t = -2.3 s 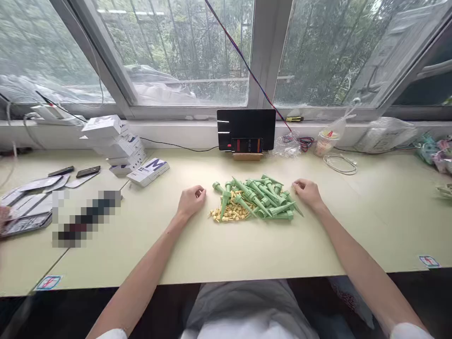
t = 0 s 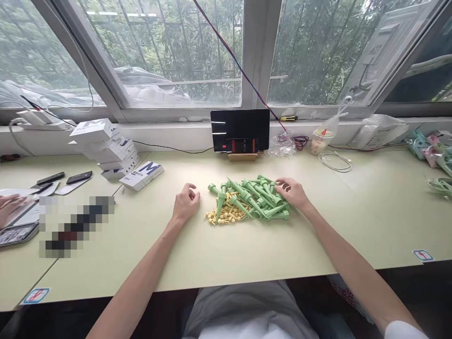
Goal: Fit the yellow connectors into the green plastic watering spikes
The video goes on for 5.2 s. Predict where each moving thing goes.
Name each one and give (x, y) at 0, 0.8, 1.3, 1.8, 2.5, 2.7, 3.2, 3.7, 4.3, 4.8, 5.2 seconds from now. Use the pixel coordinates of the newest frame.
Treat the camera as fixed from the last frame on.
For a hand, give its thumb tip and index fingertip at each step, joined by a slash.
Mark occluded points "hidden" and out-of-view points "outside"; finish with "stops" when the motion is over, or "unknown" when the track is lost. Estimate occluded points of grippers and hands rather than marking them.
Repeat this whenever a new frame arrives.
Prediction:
green plastic watering spike: hidden (279, 189) (265, 169) (245, 178) (244, 177) (245, 179) (245, 179) (242, 172) (246, 175) stops
small yellow connector: hidden hidden hidden hidden hidden hidden hidden (262, 170) (260, 169) (256, 163) (253, 167)
left hand: (199, 194)/(197, 190) (200, 194)/(200, 196) (229, 167)/(226, 172) (255, 160)/(253, 168) (251, 173)/(252, 167) (251, 173)/(252, 167) (253, 173)/(252, 169) (248, 163)/(250, 162) (251, 163)/(251, 165) (250, 163)/(248, 161) (249, 163)/(247, 167)
right hand: (276, 187)/(275, 183) (275, 186)/(279, 186) (268, 160)/(270, 159) (251, 171)/(250, 167) (279, 193)/(277, 190) (280, 195)/(276, 192) (281, 191)/(275, 193) (263, 168)/(260, 171) (258, 162)/(259, 165) (257, 168)/(260, 161) (255, 168)/(257, 168)

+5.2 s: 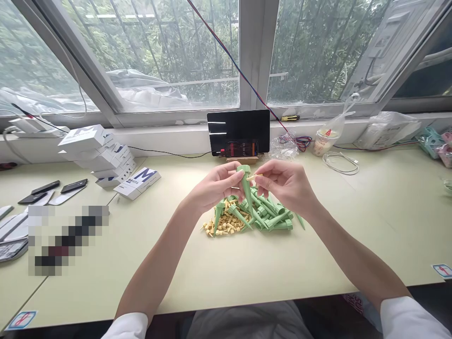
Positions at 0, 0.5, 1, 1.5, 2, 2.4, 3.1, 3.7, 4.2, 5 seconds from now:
left hand: (247, 173)/(246, 177) (246, 174)/(246, 182) (248, 177)/(246, 183) (246, 178)/(245, 181) (251, 185)/(248, 186) (254, 185)/(252, 186) (254, 183)/(251, 181) (253, 183)/(249, 182) (254, 185)/(251, 181) (254, 178)/(250, 181)
right hand: (254, 181)/(257, 179) (255, 180)/(257, 181) (254, 182)/(257, 183) (254, 187)/(255, 188) (260, 186)/(259, 191) (260, 186)/(261, 190) (256, 186)/(257, 189) (256, 183)/(256, 190) (258, 181)/(268, 194) (260, 178)/(270, 192)

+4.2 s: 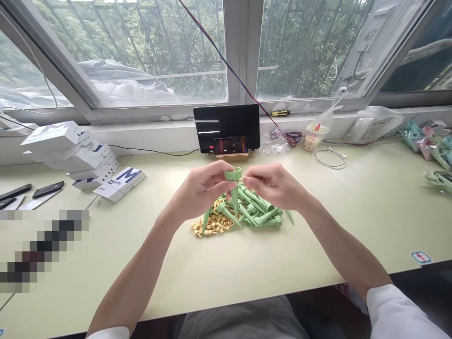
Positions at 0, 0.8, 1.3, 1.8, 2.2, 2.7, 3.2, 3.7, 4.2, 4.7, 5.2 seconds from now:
left hand: (239, 184)/(236, 180) (238, 177)/(235, 180) (237, 179)/(234, 180) (237, 176)/(234, 178) (239, 181)/(235, 180) (237, 175)/(234, 177) (239, 174)/(235, 178) (241, 178)/(237, 178) (240, 178)/(237, 176) (239, 176)/(238, 175) (240, 170)/(237, 175)

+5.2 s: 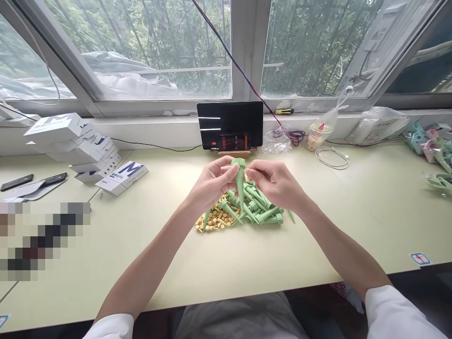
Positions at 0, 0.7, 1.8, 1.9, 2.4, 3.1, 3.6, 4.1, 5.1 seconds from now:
green plastic watering spike: (240, 180) (240, 180) (221, 174) (229, 182) (258, 203) (238, 192) (223, 241) (224, 244) (230, 245)
small yellow connector: (246, 170) (246, 170) (233, 166) (240, 175) (265, 199) (247, 186) (237, 214) (230, 234) (235, 233)
left hand: (244, 166)/(240, 171) (245, 171)/(242, 171) (233, 163)/(228, 159) (240, 171)/(234, 169) (267, 194)/(262, 193) (244, 184)/(239, 182) (223, 228)/(219, 230) (224, 229)/(217, 234) (228, 228)/(226, 227)
right hand: (247, 171)/(256, 184) (245, 170)/(257, 184) (265, 162)/(266, 175) (271, 170)/(273, 181) (268, 196)/(264, 197) (240, 205)/(241, 213) (233, 212)/(233, 216) (232, 216)/(228, 223) (232, 214)/(230, 219)

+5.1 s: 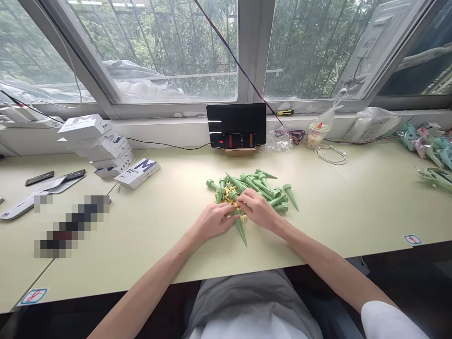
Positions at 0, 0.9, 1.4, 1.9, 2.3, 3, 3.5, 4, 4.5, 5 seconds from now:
green plastic watering spike: (240, 228) (240, 228) (240, 228) (240, 228) (240, 228) (240, 228) (240, 228) (241, 229) (236, 212) (233, 204)
small yellow connector: (244, 218) (244, 218) (244, 218) (244, 218) (244, 218) (244, 218) (243, 219) (244, 217) (243, 205) (238, 197)
small yellow connector cap: (237, 202) (241, 194) (242, 195) (243, 195) (240, 198) (245, 194) (254, 187) stops
left hand: (237, 216)/(234, 215) (241, 202)/(242, 204) (242, 205)/(244, 204) (239, 202)/(245, 199) (237, 200)/(239, 203) (236, 200)/(234, 206) (240, 213)/(231, 216) (240, 214)/(233, 217) (237, 204)/(238, 206) (232, 192)/(232, 195)
right hand: (240, 201)/(238, 207) (245, 195)/(242, 197) (245, 196)/(243, 197) (245, 200)/(244, 195) (244, 200)/(241, 200) (247, 196)/(244, 197) (255, 189)/(252, 189) stops

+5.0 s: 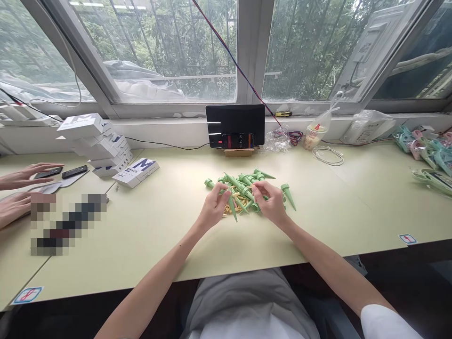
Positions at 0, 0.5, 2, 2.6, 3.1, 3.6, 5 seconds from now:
small yellow connector cap: (253, 187) (249, 190) (243, 196) stops
left hand: (231, 192)/(230, 194) (234, 193)/(229, 193) (239, 200)/(234, 196) (241, 203)/(234, 196) stops
right hand: (254, 188)/(252, 190) (250, 193)/(248, 192) (243, 199)/(243, 197) (243, 200)/(242, 198) (243, 199)/(242, 200) (244, 198)/(245, 207) (242, 202)/(242, 199)

